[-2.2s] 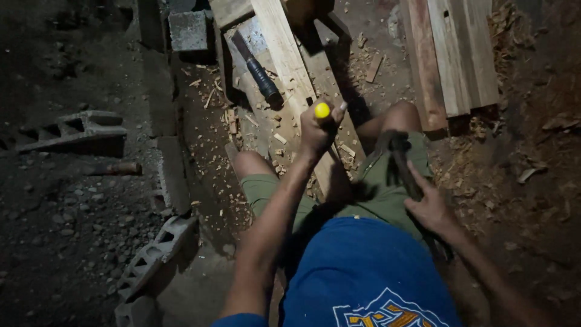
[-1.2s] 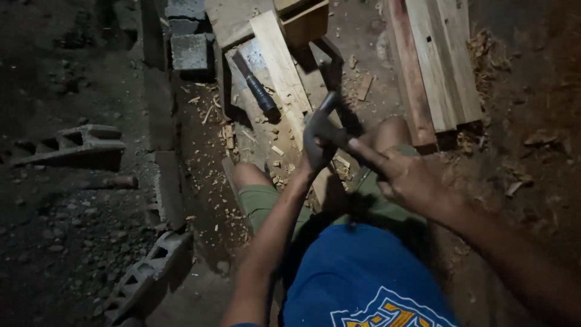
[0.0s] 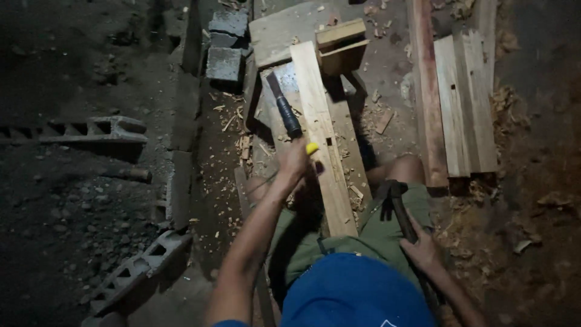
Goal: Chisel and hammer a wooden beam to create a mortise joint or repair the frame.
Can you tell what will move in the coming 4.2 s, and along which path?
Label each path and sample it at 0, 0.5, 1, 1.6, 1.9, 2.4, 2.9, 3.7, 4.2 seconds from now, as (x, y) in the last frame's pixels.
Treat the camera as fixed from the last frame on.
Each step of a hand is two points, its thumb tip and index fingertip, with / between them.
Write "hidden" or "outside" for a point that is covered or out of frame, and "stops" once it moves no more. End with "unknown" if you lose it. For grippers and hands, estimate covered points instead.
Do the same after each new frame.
claw hammer: (405, 223) (400, 216) (400, 215) (403, 214) (406, 214) (405, 212) (401, 209) (400, 209) (397, 202)
yellow-handled chisel: (309, 151) (309, 144) (291, 159) (264, 182) (259, 171) (316, 179) stops
wide black-handled chisel: (284, 106) (284, 106) (284, 106) (284, 106) (284, 106) (279, 94) (269, 113) (311, 118) (316, 125)
left hand: (306, 146)/(306, 139) (320, 139)/(319, 132) (341, 185)/(344, 180) (315, 211)/(321, 205) (314, 210)/(322, 205) (292, 122)/(301, 108) (273, 115)/(270, 110) (333, 117)/(316, 107) (335, 122)/(319, 109)
right hand: (398, 234)/(405, 205) (398, 233)/(405, 205) (401, 232)/(407, 205) (402, 232)/(409, 208) (405, 232)/(416, 213) (403, 228)/(411, 213) (399, 226)/(406, 204) (396, 225)/(402, 203) (396, 221)/(402, 194)

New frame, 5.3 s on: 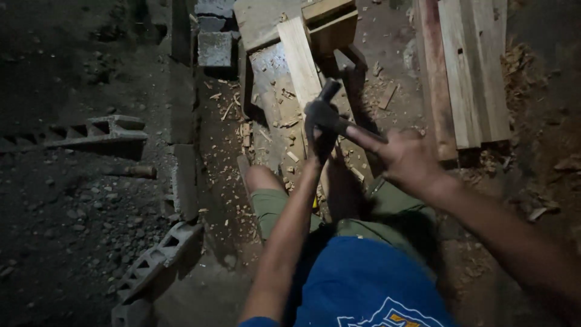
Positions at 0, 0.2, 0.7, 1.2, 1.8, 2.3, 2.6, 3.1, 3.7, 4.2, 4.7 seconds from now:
claw hammer: (350, 131) (353, 143) (382, 145) (365, 129) (360, 141) (379, 148) (383, 148) (357, 152) (388, 150) (382, 160) hidden
wide black-handled chisel: (320, 134) (318, 130) (313, 117) hidden hidden (321, 126) (311, 127) (313, 126) (316, 125) (326, 142) hidden
left hand: (325, 114)/(329, 107) (318, 111)/(323, 104) (332, 116)/(317, 102) (341, 122)/(324, 102) (331, 126)/(323, 110) (340, 128)/(327, 111) (334, 128)/(321, 112) (342, 135)/(330, 119) (336, 132)/(324, 113) (345, 143)/(331, 127) (397, 95)/(387, 71)
right hand: (377, 164)/(352, 132) (379, 172)/(356, 133) (395, 181)/(391, 130) (383, 172)/(378, 127) (388, 180)/(367, 135) (399, 190)/(391, 140) (407, 194)/(403, 144) (392, 194)/(367, 151) (404, 186)/(398, 143) (399, 197)/(392, 150) (346, 212)/(330, 190)

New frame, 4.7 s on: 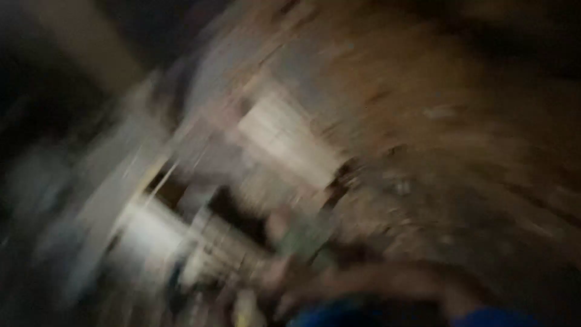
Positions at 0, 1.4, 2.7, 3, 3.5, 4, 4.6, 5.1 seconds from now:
claw hammer: hidden (350, 225) (348, 227) (340, 204) (311, 218) (306, 225) (340, 223) (411, 184)
wide black-handled chisel: hidden (220, 169) (278, 197) (276, 201) hidden hidden (266, 187) (270, 196)
left hand: (308, 146)/(294, 130) (230, 164)/(208, 161) (293, 201)/(282, 186) (292, 204)/(282, 194) (287, 200)/(280, 184) (277, 194)/(274, 188) (282, 188)/(271, 177) (285, 195)/(277, 185)
right hand: (308, 257)/(286, 241) (350, 240)/(347, 213) (352, 244)/(349, 213) (349, 236)/(348, 199) (332, 253)/(309, 218) (333, 253)/(309, 220) (351, 254)/(344, 211) (338, 234)/(324, 190)

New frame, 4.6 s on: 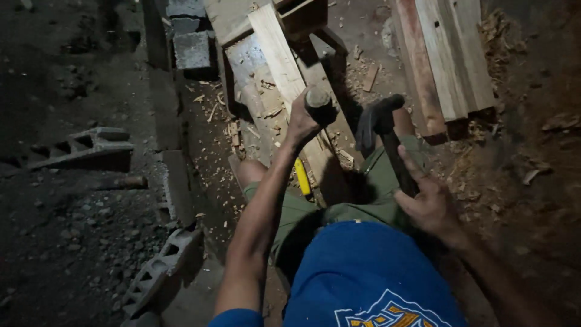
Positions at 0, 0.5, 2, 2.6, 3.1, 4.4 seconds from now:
claw hammer: (396, 159) (508, 125) (441, 123) (338, 126) (392, 144) (388, 144)
wide black-handled chisel: (320, 106) (321, 118) (314, 109) (305, 115) (315, 93) (308, 85)
left hand: (337, 111)/(327, 97) (338, 120)/(330, 108) (330, 111)/(323, 101) (321, 118)/(316, 107) (330, 94)/(320, 82) (326, 86)/(317, 76)
right hand: (399, 193)/(405, 147) (392, 169)/(390, 118) (387, 164)/(391, 110) (360, 158)/(346, 114) (398, 178)/(401, 131) (392, 179)/(397, 132)

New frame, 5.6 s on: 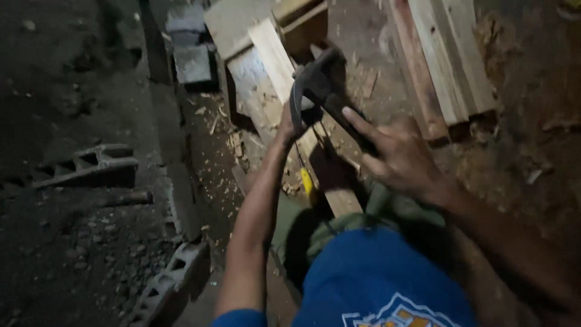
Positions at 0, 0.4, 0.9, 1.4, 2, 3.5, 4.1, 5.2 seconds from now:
claw hammer: (343, 114) (334, 119) (409, 167) (403, 181) (404, 175) (423, 224) (416, 226) (392, 188)
yellow-handled chisel: (305, 173) (305, 173) (305, 173) (305, 173) (309, 182) (343, 180) (345, 177) (340, 174)
wide black-handled chisel: (310, 113) (314, 113) (300, 99) (271, 98) (273, 109) stops
left hand: (319, 109)/(311, 86) (326, 113)/(316, 96) (308, 110)/(304, 83) (281, 121)/(291, 110) (308, 177)/(320, 164) (361, 190)/(362, 180) (360, 187)/(364, 178) (360, 179)/(362, 171)
right hand: (366, 157)/(352, 109) (358, 154)/(339, 115) (402, 192)/(413, 158) (403, 201)/(409, 172) (399, 192)/(410, 163) (431, 235)/(431, 214) (416, 211)/(420, 203) (407, 191)/(403, 176)

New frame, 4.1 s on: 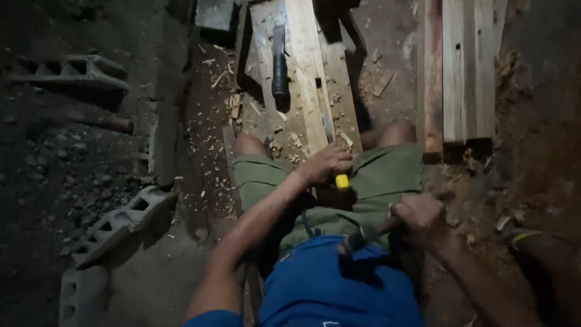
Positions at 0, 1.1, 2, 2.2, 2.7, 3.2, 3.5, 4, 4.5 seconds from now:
claw hammer: (386, 227) (372, 187) (369, 186) (374, 207) (369, 188) (397, 222) (387, 223) (369, 198) (364, 215)
yellow-handled chisel: (335, 154) (331, 149) (330, 146) (330, 146) (328, 135) (335, 167) (335, 158) (336, 151) (334, 152)
left hand: (342, 178)/(348, 171) (344, 170)/(348, 162) (342, 163)/(345, 156) (342, 166)/(347, 159) (342, 156)/(349, 149) (345, 192)/(352, 186) (345, 180)/(352, 171) (344, 177)/(347, 170) (343, 172)/(345, 163)
right hand: (389, 213)/(396, 206) (385, 193)/(386, 178) (380, 189)/(385, 179) (380, 211)/(387, 190) (380, 199)/(383, 176) (403, 231)/(413, 224) (397, 237)/(404, 215) (379, 212)/(385, 194) (371, 218)/(379, 198)

